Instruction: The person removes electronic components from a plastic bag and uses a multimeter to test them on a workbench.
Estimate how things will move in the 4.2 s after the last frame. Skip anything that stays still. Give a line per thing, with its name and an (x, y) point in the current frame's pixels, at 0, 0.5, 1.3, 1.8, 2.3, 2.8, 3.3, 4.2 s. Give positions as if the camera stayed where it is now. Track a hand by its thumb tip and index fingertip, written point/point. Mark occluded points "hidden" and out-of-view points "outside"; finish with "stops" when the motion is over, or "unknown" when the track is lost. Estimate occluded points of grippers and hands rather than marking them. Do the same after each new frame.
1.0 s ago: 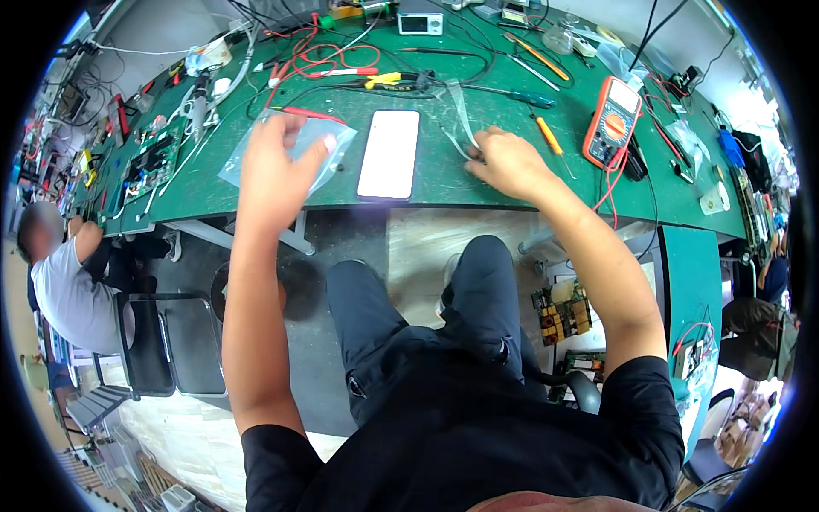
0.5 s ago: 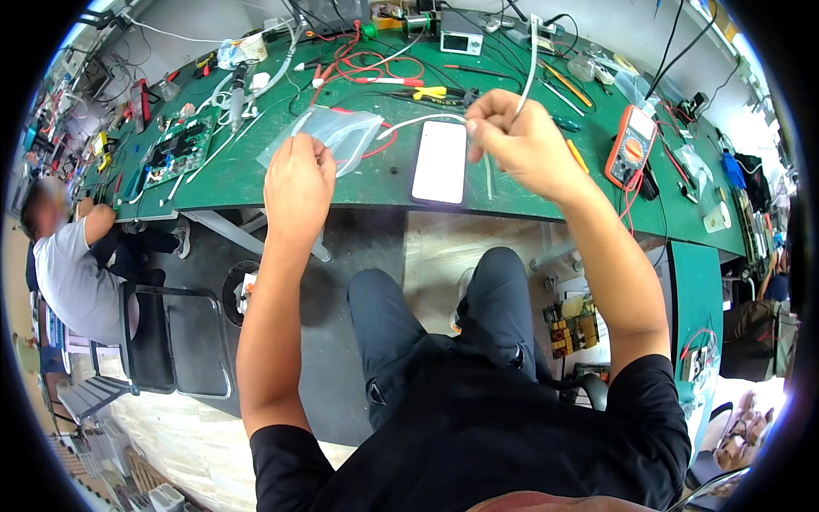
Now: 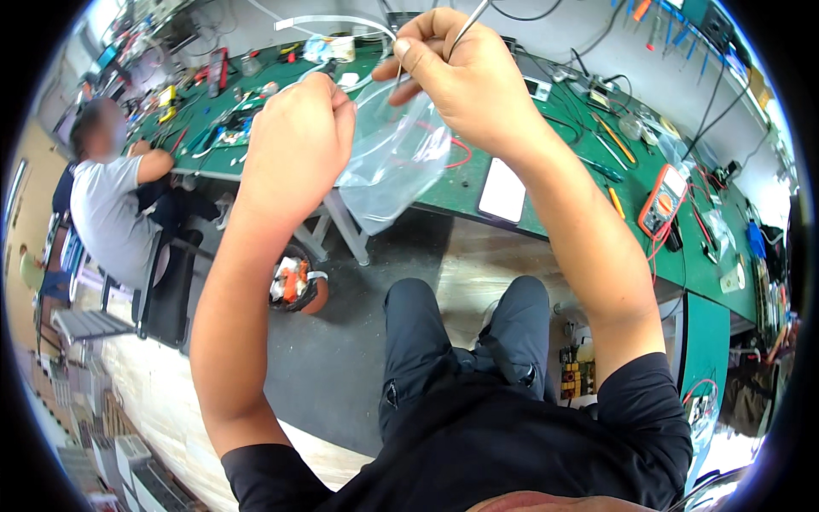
clear plastic bag: (390, 160) (309, 303) (253, 193) (138, 65) (201, 16) outside outside (340, 60)
bunch of thin white cables: (403, 41) (288, 205) (268, 169) (152, 16) outside outside outside (337, 68)
left hand: (344, 109)/(328, 113) (261, 229)/(250, 229) (248, 176)/(245, 180) (143, 60)/(144, 69) outside/(222, 5) outside outside (306, 48)/(305, 55)
right hand: (398, 49)/(395, 54) (334, 178)/(329, 167) (259, 160)/(275, 158) (127, 26)/(154, 36) outside outside outside (481, 207)/(527, 226)

